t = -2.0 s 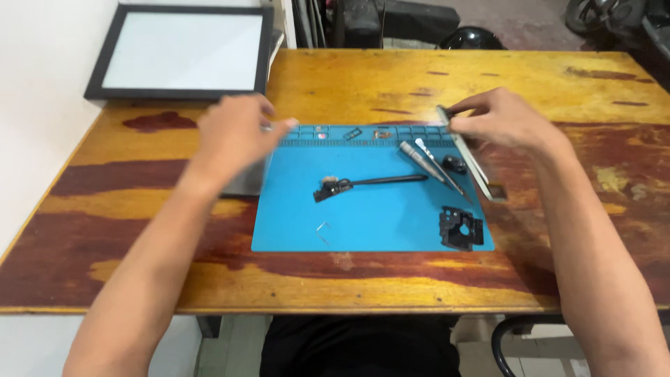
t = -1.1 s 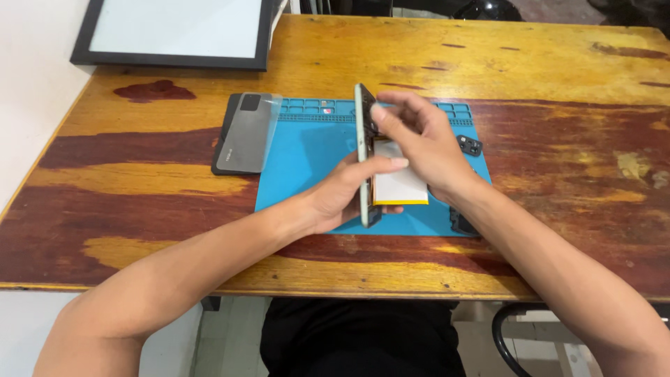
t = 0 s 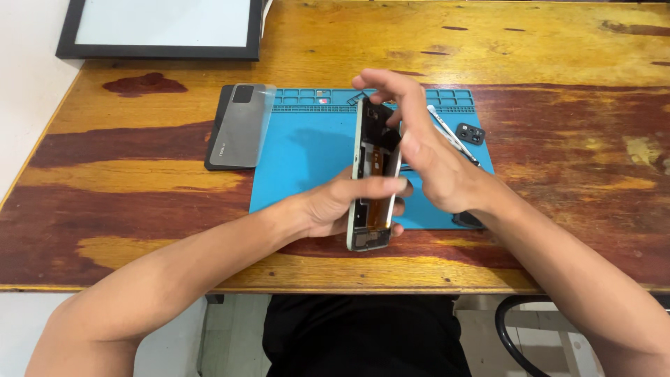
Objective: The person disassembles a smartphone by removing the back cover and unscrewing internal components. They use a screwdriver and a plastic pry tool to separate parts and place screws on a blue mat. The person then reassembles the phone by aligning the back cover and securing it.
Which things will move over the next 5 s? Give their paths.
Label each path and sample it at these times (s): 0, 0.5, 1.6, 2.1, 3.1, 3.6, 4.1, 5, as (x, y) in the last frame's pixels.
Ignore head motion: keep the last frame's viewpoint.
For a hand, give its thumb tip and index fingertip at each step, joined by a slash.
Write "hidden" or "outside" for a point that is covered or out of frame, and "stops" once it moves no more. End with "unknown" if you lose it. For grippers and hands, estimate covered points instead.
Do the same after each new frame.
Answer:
opened smartphone body: (374, 175) (375, 185) (354, 156) (365, 167) (362, 166) (364, 153) (362, 144) (349, 119)
silver phone battery with yellow edges: (392, 186) (403, 206) (382, 156) (372, 174) (369, 180) (365, 167) (359, 158) (342, 137)
left hand: (398, 183)/(409, 174) (410, 220)/(413, 195) (393, 164)/(395, 158) (383, 150)/(407, 165) (380, 163)/(390, 171) (361, 186)/(394, 151) (359, 139)/(395, 135) (353, 120)/(379, 120)
right hand: (411, 142)/(369, 76) (403, 164)/(407, 164) (377, 132)/(390, 97) (380, 131)/(372, 127) (374, 147)/(367, 136) (385, 126)/(384, 114) (375, 194)/(380, 109) (377, 122)/(387, 113)

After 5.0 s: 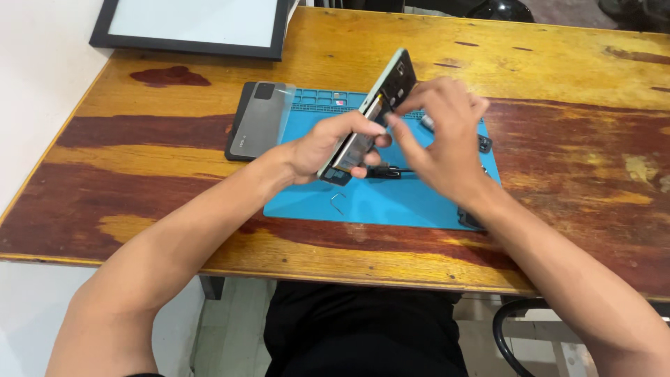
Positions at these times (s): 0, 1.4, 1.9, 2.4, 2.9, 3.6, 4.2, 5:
opened smartphone body: (368, 117) (366, 110) (334, 102) (325, 93) (327, 93) (328, 88) (324, 92) (322, 94)
silver phone battery with yellow edges: (360, 134) (365, 128) (331, 115) (324, 113) (322, 112) (323, 108) (318, 114) (314, 112)
black cleaning brush: (405, 171) (405, 171) (409, 150) (412, 133) (411, 163) (385, 142) (396, 131) (418, 112)
narrow black speaker module: (383, 174) (383, 174) (383, 174) (383, 174) (383, 174) hidden hidden (398, 109)
left hand: (373, 118)/(396, 121) (371, 143)/(394, 113) (362, 111)/(349, 112) (348, 83)/(341, 101) (348, 82)/(346, 104) (348, 80)/(348, 102) (337, 83)/(352, 103) (326, 91)/(355, 105)
right hand: (394, 121)/(405, 113) (366, 173)/(388, 87) (382, 169)/(386, 140) (395, 142)/(398, 125) (400, 176)/(390, 162) (335, 188)/(315, 178) (341, 175)/(341, 166) (413, 139)/(412, 136)

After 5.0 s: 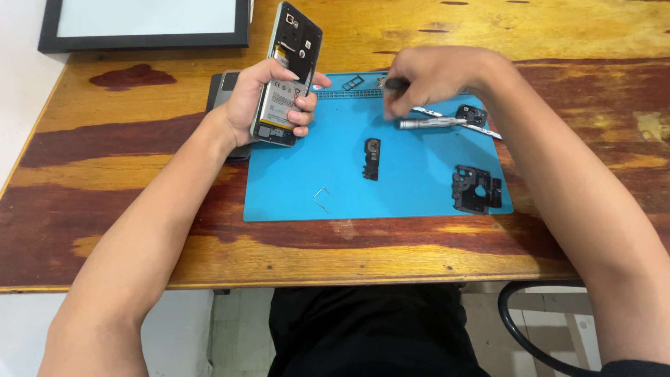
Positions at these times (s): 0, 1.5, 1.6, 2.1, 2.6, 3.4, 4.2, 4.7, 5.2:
opened smartphone body: (287, 75) (284, 74) (284, 82) (297, 93) (302, 101) (304, 116) (304, 135) (294, 143) (292, 144)
silver phone battery with yellow edges: (281, 96) (279, 97) (278, 103) (288, 114) (296, 122) (294, 133) (292, 149) (281, 156) (279, 154)
black cleaning brush: (398, 85) (528, 63) (523, 78) (490, 74) (434, 124) (480, 119) stops
silver precision screwdriver: (431, 123) (431, 123) (431, 123) (431, 123) (428, 123) (442, 118) (402, 123) (392, 134) (392, 137)
left hand: (289, 72)/(327, 84) (288, 75)/(320, 87) (288, 76)/(320, 86) (298, 96)/(345, 89) (310, 99)/(333, 109) (308, 110)/(329, 126) (314, 128)/(326, 140) (308, 138)/(312, 140) (303, 136)/(310, 156)
right hand: (395, 116)/(395, 111) (427, 85)/(435, 74) (424, 94)/(432, 82) (426, 144)/(428, 127) (423, 137)/(421, 119) (434, 128)/(428, 121) (386, 127)/(375, 114) (376, 134)/(383, 137) (374, 144)/(382, 134)

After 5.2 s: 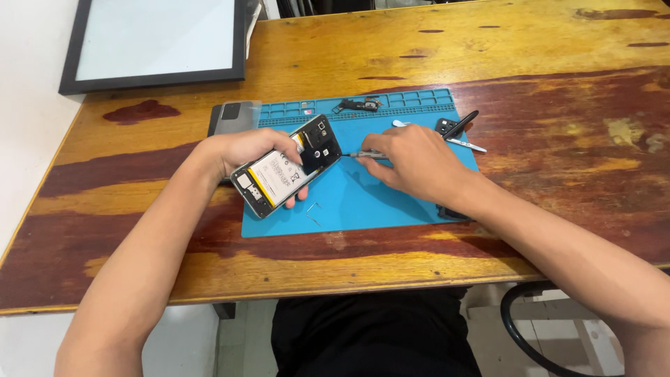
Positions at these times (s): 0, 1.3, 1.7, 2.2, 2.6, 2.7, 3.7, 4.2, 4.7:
silver precision screwdriver: (377, 155) (373, 153) (370, 156) (367, 154) (370, 155) (371, 156) (373, 149) (358, 158) (358, 160)
right hand: (363, 162)/(370, 153) (354, 158)/(374, 151) (361, 166)/(361, 145) (360, 163)/(367, 146) (360, 167)/(368, 142) (357, 164)/(366, 140) (366, 156)/(372, 137) (347, 167)/(354, 152) (343, 168)/(352, 154)

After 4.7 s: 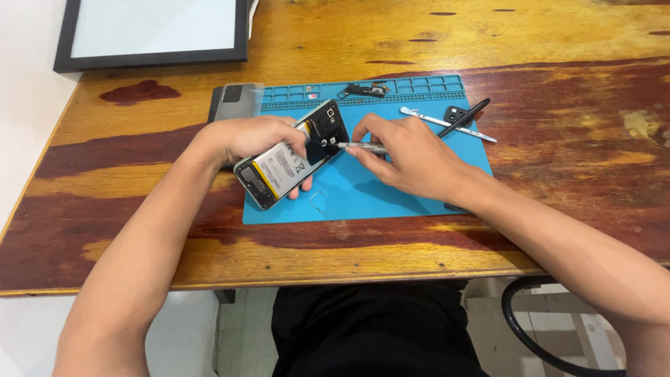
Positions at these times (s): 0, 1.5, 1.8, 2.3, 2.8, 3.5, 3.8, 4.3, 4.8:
right hand: (350, 156)/(360, 142) (348, 168)/(350, 140) (350, 161)/(357, 129) (350, 158)/(365, 146) (351, 156)/(368, 148) (353, 156)/(371, 148) (352, 156)/(370, 147) (352, 163)/(365, 142) (352, 161)/(367, 142)

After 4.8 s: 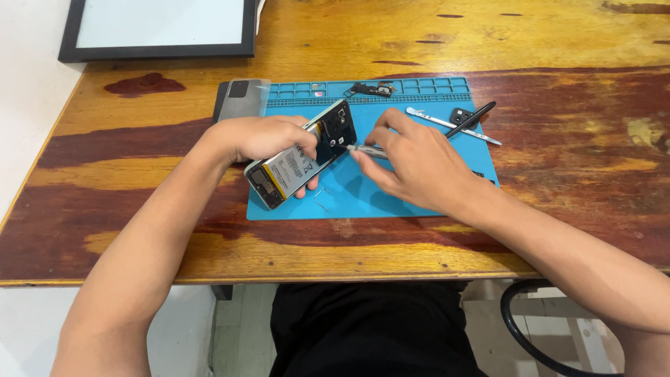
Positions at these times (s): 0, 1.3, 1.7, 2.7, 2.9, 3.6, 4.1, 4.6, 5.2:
silver precision screwdriver: (375, 152) (374, 158) (372, 158) (371, 159) (371, 159) (378, 159) (385, 136) (386, 124) (384, 124)
left hand: (313, 151)/(314, 158) (312, 150)/(315, 156) (311, 147)/(314, 148) (312, 149)/(316, 157) (312, 150)/(316, 158) (312, 151)/(314, 151) (312, 152)/(314, 153) (312, 153)/(314, 156) (311, 155)/(313, 171)
right hand: (358, 160)/(373, 142) (357, 167)/(369, 154) (353, 164)/(375, 162) (356, 174)/(361, 134) (357, 172)/(359, 132) (368, 168)/(379, 159) (370, 143)/(390, 141) (376, 129)/(394, 131) (374, 129)/(391, 132)

